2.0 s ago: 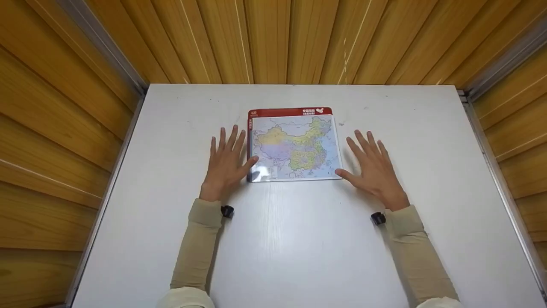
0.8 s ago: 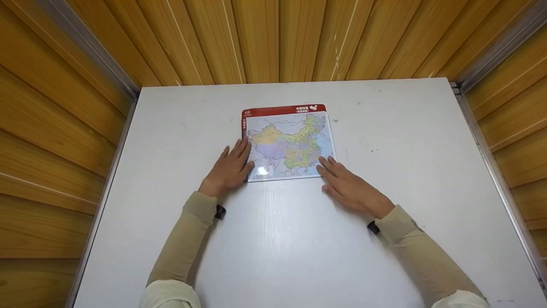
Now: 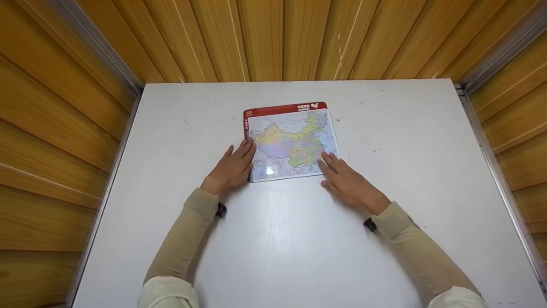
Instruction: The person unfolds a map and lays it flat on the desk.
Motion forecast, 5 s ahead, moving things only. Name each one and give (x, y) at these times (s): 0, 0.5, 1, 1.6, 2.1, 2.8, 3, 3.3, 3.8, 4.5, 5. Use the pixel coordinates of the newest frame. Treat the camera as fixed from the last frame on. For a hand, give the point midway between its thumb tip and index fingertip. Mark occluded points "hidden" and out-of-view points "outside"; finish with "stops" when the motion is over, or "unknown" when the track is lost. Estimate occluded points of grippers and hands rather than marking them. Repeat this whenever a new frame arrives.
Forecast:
right hand: (326, 174) (329, 172) (333, 165) (334, 155) (334, 148) (331, 148) (326, 156) (316, 172) (304, 195) (301, 196) (298, 193)

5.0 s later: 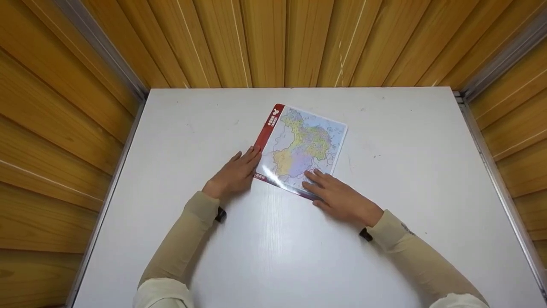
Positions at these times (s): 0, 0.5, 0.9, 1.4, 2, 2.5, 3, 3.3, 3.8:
left hand: (264, 164) (268, 173) (271, 178) stops
right hand: (313, 196) (322, 190) (325, 186) (318, 184) (319, 186) (322, 185) (324, 183) (325, 182) (343, 175)

